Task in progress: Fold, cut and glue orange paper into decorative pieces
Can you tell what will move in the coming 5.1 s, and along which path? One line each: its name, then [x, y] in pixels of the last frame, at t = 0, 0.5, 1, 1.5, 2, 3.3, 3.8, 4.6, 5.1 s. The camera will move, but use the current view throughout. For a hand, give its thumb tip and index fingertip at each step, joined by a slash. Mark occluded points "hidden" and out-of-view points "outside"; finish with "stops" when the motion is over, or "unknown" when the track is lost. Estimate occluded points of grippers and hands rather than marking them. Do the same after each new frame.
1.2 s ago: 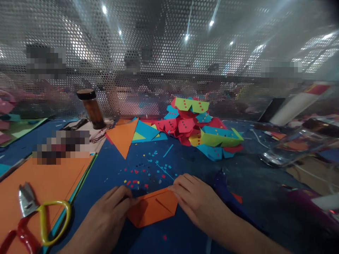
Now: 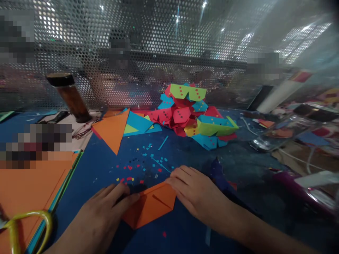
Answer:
folded orange paper: [150, 205] [146, 209] [146, 209] [146, 209] [147, 208] hidden hidden [149, 206] [138, 213]
scissors with red and yellow handles: [19, 228] [19, 228] [19, 228] [19, 228] [19, 228] [19, 228] [59, 202] [127, 159] [163, 162]
left hand: [118, 205]/[141, 197] [117, 205]/[138, 202] [119, 205]/[138, 200] [120, 203]/[135, 205] [120, 203]/[138, 200] unknown
right hand: [174, 189]/[166, 187] [150, 183]/[154, 187] [149, 186]/[153, 186] [150, 187]/[154, 187] [152, 187]/[154, 186] [1, 252]/[24, 240] unknown

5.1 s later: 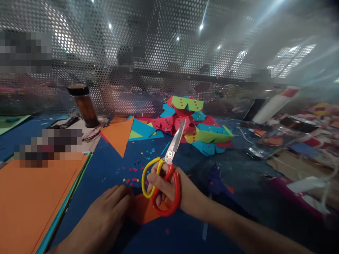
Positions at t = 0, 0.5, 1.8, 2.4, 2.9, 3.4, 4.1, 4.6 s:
folded orange paper: [143, 210] [141, 209] [148, 202] [149, 205] [149, 205] [152, 204] stops
scissors with red and yellow handles: [167, 164] [161, 172] [169, 166] [169, 166] [170, 164] [174, 160] [176, 157] [177, 157]
right hand: [144, 179]/[151, 185] [141, 182]/[147, 191] [152, 178]/[158, 187] [153, 179]/[160, 186] [156, 175]/[166, 185] [163, 172]/[170, 183] [167, 170]/[175, 181] [168, 170]/[177, 184]

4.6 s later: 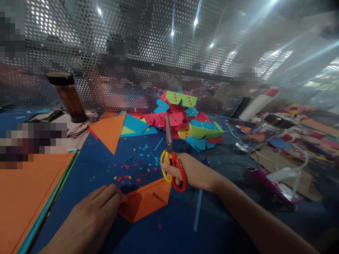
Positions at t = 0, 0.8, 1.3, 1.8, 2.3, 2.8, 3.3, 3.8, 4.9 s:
folded orange paper: [146, 200] [145, 200] [145, 200] [146, 200] [146, 198] [146, 198] [146, 198] [141, 203] [132, 209]
scissors with red and yellow handles: [170, 152] [177, 152] [179, 151] [177, 152] [177, 152] [177, 152] [176, 151] [171, 156] [142, 168]
left hand: [119, 203]/[125, 207] [119, 206]/[126, 206] [118, 205]/[126, 205] [120, 201]/[125, 210] [119, 200]/[125, 208] [119, 201]/[125, 208] [119, 200]/[126, 208] [115, 205]/[121, 210] [111, 206]/[114, 220]
right hand: [162, 166]/[170, 179] [168, 167]/[174, 175] [171, 165]/[180, 173] [169, 164]/[180, 173] [168, 165]/[178, 172] [168, 165]/[178, 172] [168, 165]/[178, 172] [153, 168]/[158, 177] [128, 181]/[136, 191]

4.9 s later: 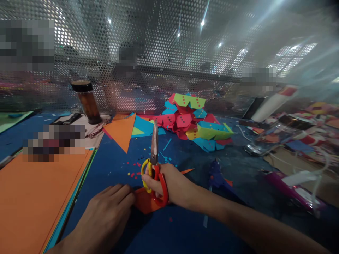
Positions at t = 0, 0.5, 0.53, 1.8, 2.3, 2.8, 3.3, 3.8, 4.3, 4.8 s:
folded orange paper: [146, 202] [154, 200] [154, 199] [154, 197] [157, 198] [158, 199] [157, 200] [156, 197] [152, 178] [157, 178]
scissors with red and yellow handles: [154, 166] [158, 153] [158, 150] [50, 197] stops
left hand: [127, 198]/[130, 211] [128, 199]/[131, 212] [127, 199]/[131, 211] [127, 196]/[139, 196] [135, 193]/[143, 194] [136, 192]/[143, 193] [135, 191]/[142, 192] [136, 190]/[141, 196] [129, 176]/[128, 182] [136, 181]/[137, 180]
right hand: [142, 177]/[149, 186] [145, 167]/[152, 179] [144, 164]/[151, 178] [133, 175]/[134, 175] [172, 179]/[173, 180] [174, 180]/[176, 183] [176, 180]/[177, 184] [173, 174]/[172, 174] [185, 154]/[188, 142] [164, 183]/[161, 180]

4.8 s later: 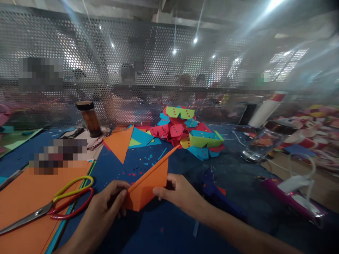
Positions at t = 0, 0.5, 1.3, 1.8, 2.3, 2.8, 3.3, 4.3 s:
folded orange paper: [148, 186] [148, 191] [146, 195] [137, 189] [130, 197] [127, 191] [121, 192] [112, 175]
scissors with red and yellow handles: [51, 207] [51, 207] [51, 207] [51, 207] [51, 207] [51, 207] [86, 204] [166, 199]
left hand: [128, 189]/[130, 189] [137, 194]/[133, 209] [143, 209]/[137, 216] [138, 202]/[133, 209] [128, 219]/[124, 225] [122, 212]/[115, 220] [117, 210]/[117, 215] [117, 186]/[116, 193]
right hand: [152, 190]/[151, 188] [152, 190]/[151, 191] [147, 197]/[149, 199] [157, 176]/[160, 186] [109, 189]/[107, 187] [74, 196]/[77, 194] unknown

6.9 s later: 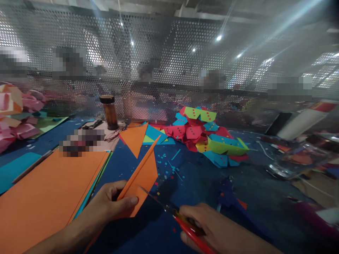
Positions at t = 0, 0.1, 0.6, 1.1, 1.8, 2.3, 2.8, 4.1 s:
folded orange paper: [139, 183] [139, 183] [138, 185] [137, 185] [131, 179] [143, 172] hidden [165, 196]
scissors with red and yellow handles: [175, 214] [175, 214] [174, 214] [173, 213] [187, 213] [130, 193] [52, 195] [83, 192]
left hand: [142, 200]/[141, 196] [142, 200]/[143, 192] [141, 197]/[145, 190] [141, 197]/[146, 189] [138, 188]/[142, 182] [141, 198]/[143, 195] unknown
right hand: [187, 234]/[194, 241] [186, 234]/[195, 240] [184, 231]/[192, 239] [183, 230]/[192, 237] [203, 232]/[201, 233] [138, 211]/[148, 204] [62, 192]/[80, 190] [183, 197]/[186, 195]

